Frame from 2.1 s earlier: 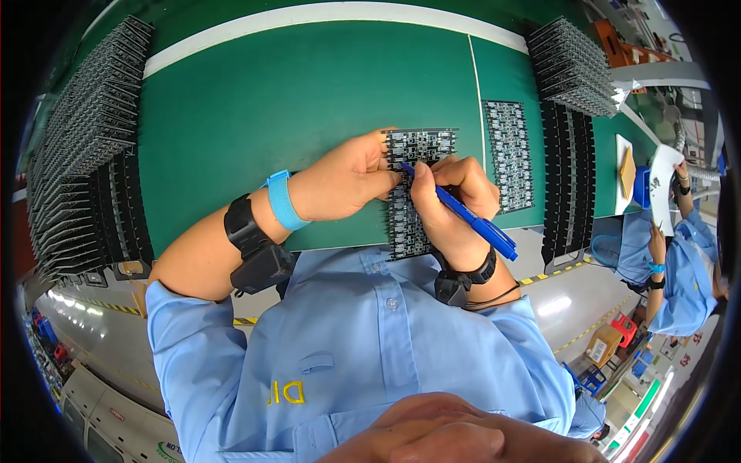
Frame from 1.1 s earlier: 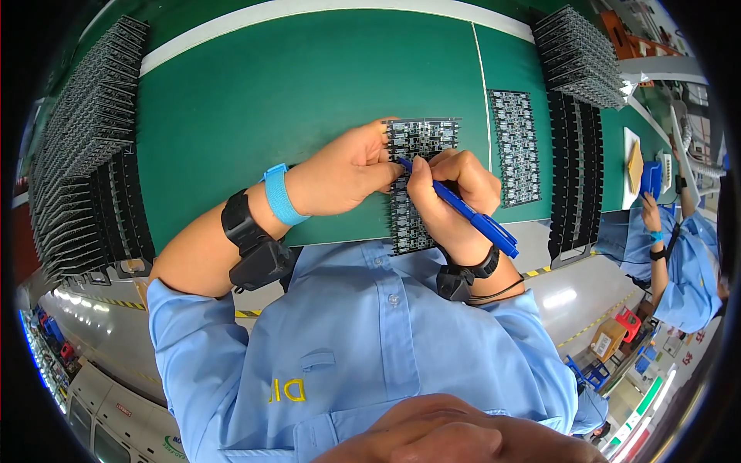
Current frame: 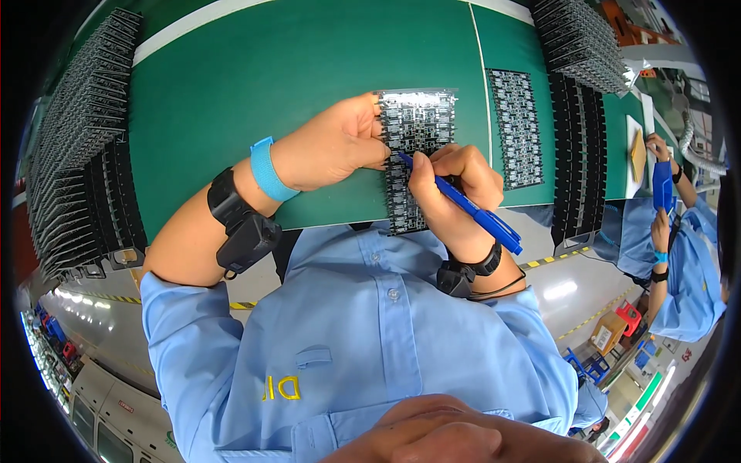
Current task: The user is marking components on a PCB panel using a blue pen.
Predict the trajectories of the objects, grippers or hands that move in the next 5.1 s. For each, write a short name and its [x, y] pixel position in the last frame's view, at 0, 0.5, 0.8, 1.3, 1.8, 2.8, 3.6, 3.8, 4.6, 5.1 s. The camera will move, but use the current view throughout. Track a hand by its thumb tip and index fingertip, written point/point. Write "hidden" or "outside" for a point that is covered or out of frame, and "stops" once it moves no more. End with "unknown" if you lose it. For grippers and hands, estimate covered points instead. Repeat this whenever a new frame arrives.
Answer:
blue pen: [461, 201] [456, 196] [456, 194] [456, 194] [461, 209] [462, 205] [460, 216] [459, 218] [464, 225] [460, 226]

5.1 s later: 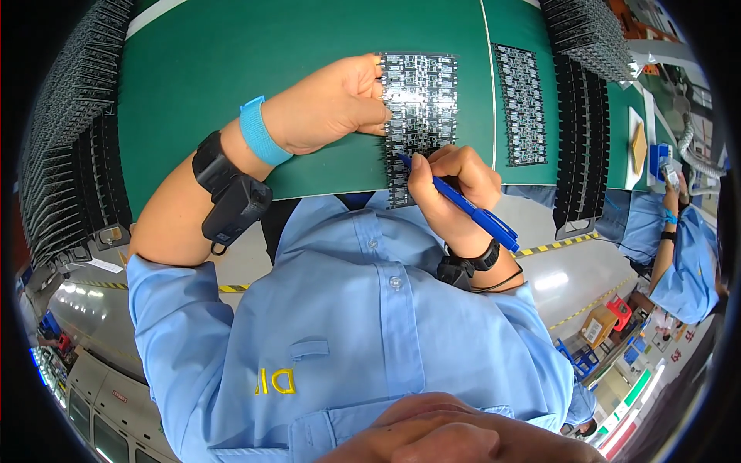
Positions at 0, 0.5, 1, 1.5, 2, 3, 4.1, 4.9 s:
blue pen: [463, 200] [459, 202] [465, 215] [457, 216] [455, 213] [455, 225] [455, 238] [460, 234]
left hand: [393, 114]/[430, 68] [398, 113]/[432, 61] [396, 112]/[429, 83] [394, 112]/[426, 83] [394, 109]/[433, 74] [391, 110]/[422, 84] stops

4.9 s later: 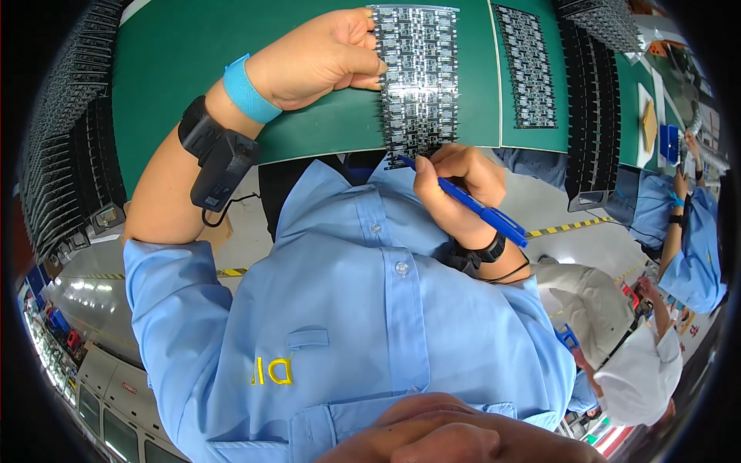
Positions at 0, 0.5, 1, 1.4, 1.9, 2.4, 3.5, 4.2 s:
blue pen: [465, 200] [502, 185] [498, 186] [496, 186] [499, 186] [505, 178] [496, 195] [503, 179]
black PCB panel: [418, 83] [402, 78] stops
left hand: [390, 67]/[422, 40] [370, 59]/[395, 29] [360, 59]/[377, 32] [367, 57]/[388, 31] stops
right hand: [414, 161]/[441, 176] [457, 143]/[478, 162] [452, 144]/[476, 166] [451, 144]/[474, 165] [455, 143]/[478, 163] [459, 135]/[483, 154] [453, 152]/[474, 172] [456, 134]/[480, 153]

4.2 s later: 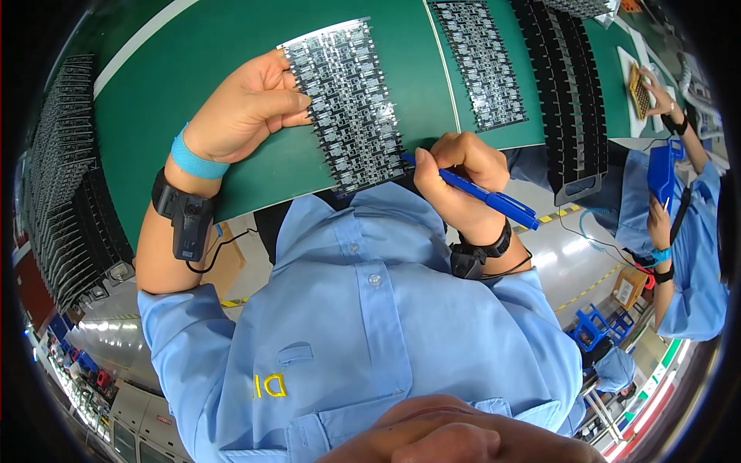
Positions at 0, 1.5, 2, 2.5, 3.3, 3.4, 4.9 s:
blue pen: [471, 189] [470, 169] [467, 168] [475, 165] hidden hidden [474, 142]
left hand: [311, 95]/[333, 59] [312, 94]/[331, 66] [314, 97]/[331, 63] [314, 95]/[336, 71] [317, 105]/[332, 91] [318, 101]/[331, 88] [317, 104]/[342, 64]
right hand: [416, 151]/[443, 166] [413, 132]/[441, 148] [413, 130]/[439, 147] [418, 129]/[445, 146] unknown

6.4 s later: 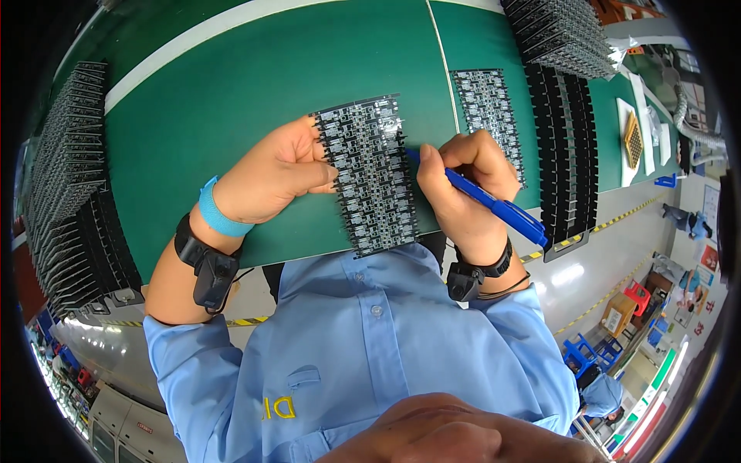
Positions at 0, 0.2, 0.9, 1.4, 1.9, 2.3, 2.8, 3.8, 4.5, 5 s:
blue pen: [478, 196] [475, 192] [469, 190] [470, 190] [487, 218] [472, 221] [472, 206] [475, 205] [466, 201] [464, 198]
black PCB panel: [369, 175] [370, 177] [370, 177] [370, 178] [371, 188] [369, 192] stops
left hand: [336, 170]/[365, 127] [336, 171]/[364, 125] [340, 172]/[371, 120] [339, 173]/[369, 121] [339, 179]/[370, 128] [341, 182]/[371, 146] [344, 184]/[375, 137] stops
right hand: [423, 151]/[450, 170] [421, 150]/[447, 169] [412, 147]/[442, 168] [414, 148]/[444, 168] [442, 176]/[466, 195] [427, 182]/[450, 197] [423, 157]/[449, 179] [426, 159]/[451, 178] [416, 152]/[443, 169] [412, 151]/[440, 171]

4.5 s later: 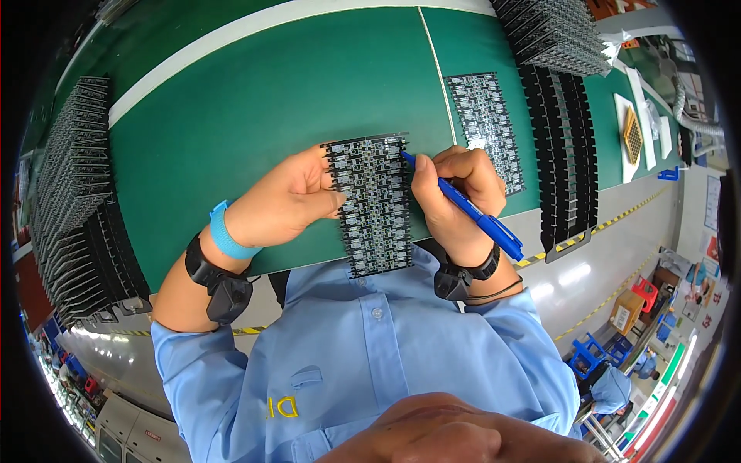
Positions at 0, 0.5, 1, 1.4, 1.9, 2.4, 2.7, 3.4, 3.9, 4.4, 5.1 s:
blue pen: [464, 205] [462, 203] [479, 206] [498, 190] [490, 169] [438, 207] [415, 231] [416, 209] [391, 191] [451, 191] [544, 136]
black PCB panel: [373, 204] [373, 203] [373, 204] [370, 197] [346, 143] [349, 137] [346, 125] [368, 117] [323, 130] [372, 152] [510, 100]
black PCB panel: [486, 130] [486, 130] [486, 130] [486, 130] [483, 127] [379, 132] [358, 140] [329, 145] [321, 149] [373, 164] [511, 107]
left hand: [346, 196]/[373, 153] [346, 197]/[371, 150] [342, 195]/[364, 155] [345, 171]/[369, 149] [304, 99]/[333, 89] [290, 79]/[344, 77] [233, 72]/[337, 59] [261, 85]/[337, 69] [282, 94]/[315, 71] [343, 142]/[348, 121] [333, 154]/[330, 108]
right hand: [413, 159]/[440, 174] [409, 158]/[437, 176] [439, 161]/[461, 174] [474, 169]/[508, 160] [462, 163]/[499, 157] [396, 188]/[438, 193] [370, 206]/[403, 218] [368, 200]/[398, 187] [362, 171]/[394, 169] [426, 182]/[443, 184] [551, 137]/[550, 123]

